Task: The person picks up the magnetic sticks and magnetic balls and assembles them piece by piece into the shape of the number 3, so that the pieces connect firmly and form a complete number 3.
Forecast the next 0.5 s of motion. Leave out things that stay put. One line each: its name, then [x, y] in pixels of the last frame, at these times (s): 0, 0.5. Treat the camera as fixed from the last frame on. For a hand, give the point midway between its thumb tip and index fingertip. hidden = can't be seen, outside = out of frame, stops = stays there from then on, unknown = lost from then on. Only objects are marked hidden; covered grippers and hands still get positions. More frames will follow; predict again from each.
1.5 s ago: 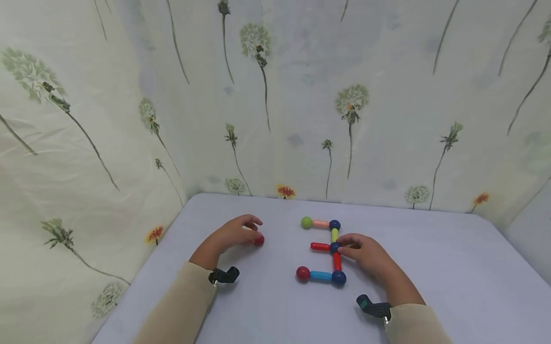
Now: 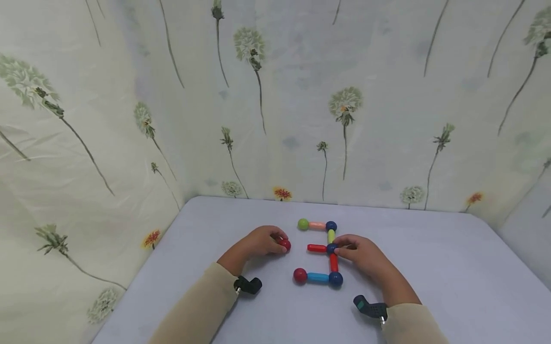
red magnetic ball: [285, 246] [300, 249]
left hand: [296, 243] [311, 247]

